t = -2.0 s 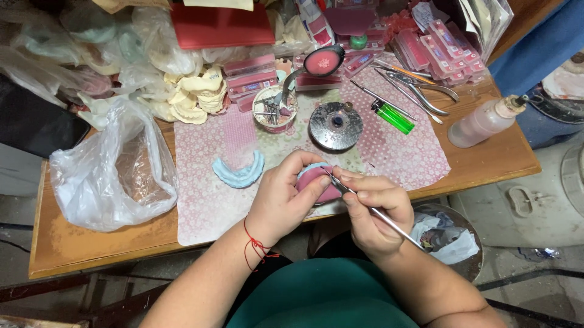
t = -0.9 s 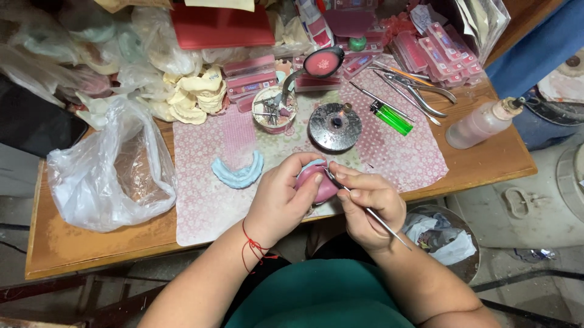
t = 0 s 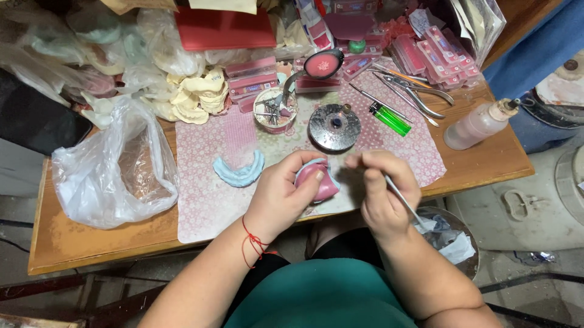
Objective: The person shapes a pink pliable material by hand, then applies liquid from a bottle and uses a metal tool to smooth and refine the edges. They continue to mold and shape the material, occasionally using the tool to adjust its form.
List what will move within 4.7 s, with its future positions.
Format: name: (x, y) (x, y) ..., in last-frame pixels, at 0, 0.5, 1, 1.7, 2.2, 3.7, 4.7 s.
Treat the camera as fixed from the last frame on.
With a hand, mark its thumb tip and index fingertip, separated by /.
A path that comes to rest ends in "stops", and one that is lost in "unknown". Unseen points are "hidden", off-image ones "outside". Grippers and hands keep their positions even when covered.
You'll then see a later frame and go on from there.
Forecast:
blue dental cast with pink wax: (318, 180) (317, 181) (320, 195) (327, 161) (325, 158) (326, 173) (321, 176)
flat-handled metal scalpel: (398, 194) (395, 202) (521, 251) (472, 187) (406, 205) (497, 159) (385, 196)
translucent plastic bottle with nozzle: (478, 125) (478, 125) (478, 125) (452, 146) (372, 172) (486, 123) (475, 122)
left hand: (317, 172)/(324, 156) (319, 177)/(323, 159) (318, 177)/(317, 176) (318, 174)/(318, 142) (315, 170)/(313, 137) (313, 171)/(319, 156) (311, 168)/(320, 158)
right hand: (371, 171)/(365, 162) (365, 160)/(388, 178) (495, 229)/(498, 232) (435, 163)/(482, 159) (367, 192)/(406, 187) (469, 134)/(513, 136) (342, 178)/(361, 177)

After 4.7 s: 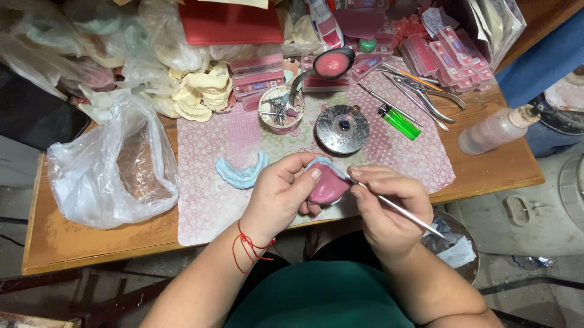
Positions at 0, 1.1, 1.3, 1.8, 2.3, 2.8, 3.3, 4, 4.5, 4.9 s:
blue dental cast with pink wax: (327, 181) (319, 180) (318, 180) (318, 180) (317, 179) (316, 177) (316, 176) stops
flat-handled metal scalpel: (394, 207) (372, 209) (370, 210) (374, 211) (377, 207) (380, 207) (384, 207) (388, 221) (385, 222) (408, 210)
left hand: (316, 173)/(325, 162) (315, 172)/(324, 161) (314, 171)/(323, 161) (312, 170)/(322, 162) (320, 179)/(321, 156) (318, 178)/(321, 158) (315, 176)/(318, 156) (316, 177)/(317, 155) (315, 177)/(317, 155) (317, 178)/(309, 156)
right hand: (350, 186)/(369, 186) (337, 187)/(352, 197) (334, 187)/(349, 198) (335, 191)/(348, 200) (340, 189)/(352, 199) (340, 190)/(354, 199) (347, 193)/(362, 203) (352, 205)/(365, 210) (355, 209)/(368, 213) (384, 177)/(372, 165)

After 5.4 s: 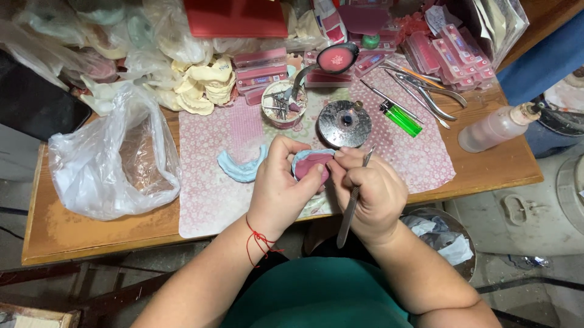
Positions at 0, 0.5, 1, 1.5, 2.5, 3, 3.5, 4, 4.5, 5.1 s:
blue dental cast with pink wax: (312, 166) (321, 170) (313, 163) (264, 185) (300, 199) (335, 180) (335, 177) (329, 176) (329, 173) (328, 171)
flat-handled metal scalpel: (353, 199) (376, 207) (544, 259) (355, 303) (546, 224) (476, 191) (401, 157) (420, 158) stops
thin double-ended metal wax spatula: (418, 99) (418, 99) (418, 99) (418, 99) (418, 99) (418, 99) (418, 99) (418, 99) (406, 85) (417, 81)
left hand: (316, 167)/(304, 150) (321, 174)/(313, 153) (318, 167)/(312, 136) (265, 184)/(262, 162) (309, 201)/(302, 183) (333, 186)/(335, 164) (340, 174)/(336, 184) (327, 198)/(319, 174) (321, 185)/(317, 176) (322, 183)/(318, 174)
right hand: (330, 159)/(344, 186) (347, 175)/(367, 185) (522, 234)/(545, 236) (320, 305)/(331, 266) (542, 208)/(560, 219) (446, 192)/(444, 190) (427, 157)/(415, 154) (423, 91)/(423, 90) (426, 94)/(419, 93) (426, 99)/(433, 77)

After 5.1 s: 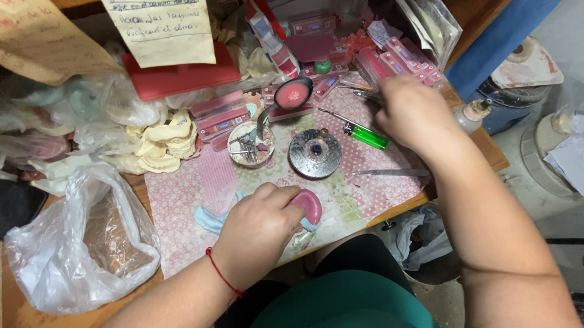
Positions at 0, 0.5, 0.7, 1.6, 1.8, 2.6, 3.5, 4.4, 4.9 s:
thin double-ended metal wax spatula: (372, 97) (382, 158) (381, 159) (376, 161) (377, 163) (376, 162) (376, 163) (376, 164) (382, 230)
left hand: (302, 223)/(297, 214) (290, 216)/(301, 203) (293, 222)/(301, 210) (310, 248)/(305, 199) stops
right hand: (384, 115)/(385, 92) (370, 154)/(375, 152) (371, 153)/(360, 150) (372, 157)/(357, 153) (371, 154)/(362, 156) (370, 156)/(358, 153) (369, 157)/(357, 155) (369, 161)/(350, 144) (349, 220)/(341, 224)

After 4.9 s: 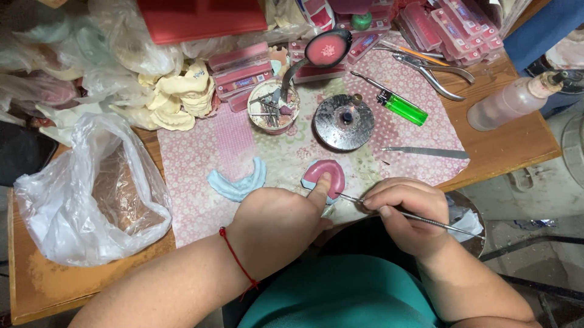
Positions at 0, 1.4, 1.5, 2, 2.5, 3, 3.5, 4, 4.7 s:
thin double-ended metal wax spatula: (411, 216) (406, 190) (406, 189) (422, 140) (414, 139) (415, 140) (415, 140) (412, 183) (396, 177)
left hand: (329, 226)/(328, 174) (326, 216)/(326, 175) (327, 216)/(326, 174) (318, 210)/(320, 182) (297, 196)/(305, 189) (307, 203)/(310, 185) (303, 203)/(306, 191) (301, 201)/(310, 186) (302, 203)/(310, 189)
right hand: (380, 203)/(368, 206) (377, 178)/(363, 181) (377, 178)/(363, 181) (400, 130)/(387, 123) (398, 130)/(382, 119) (400, 131)/(384, 121) (398, 133)/(380, 122) (378, 181)/(364, 175) (366, 177)/(352, 179)

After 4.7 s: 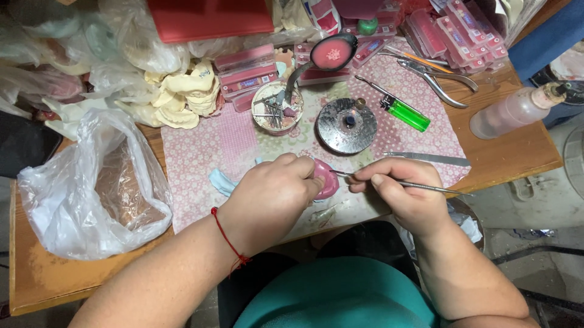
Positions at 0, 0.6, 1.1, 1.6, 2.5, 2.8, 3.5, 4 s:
blue dental cast with pink wax: (324, 179) (324, 180) (325, 181) (324, 181) (325, 181) (322, 184) (302, 187) (131, 211)
thin double-ended metal wax spatula: (400, 182) (392, 181) (388, 186) (456, 186) (440, 84) (441, 93) (395, 187) (395, 187)
left hand: (305, 205)/(313, 191) (306, 204)/(312, 192) (307, 202)/(311, 192) (307, 202)/(311, 193) (314, 209)/(309, 197) (317, 183)/(319, 159) (309, 197)/(293, 173) (128, 217)/(105, 214)
right hand: (370, 181)/(356, 182) (359, 174)/(345, 174) (356, 174)/(344, 175) (423, 186)/(404, 154) (445, 102)/(442, 103) (433, 108)/(431, 90) (381, 159)/(375, 154) (384, 161)/(377, 152)

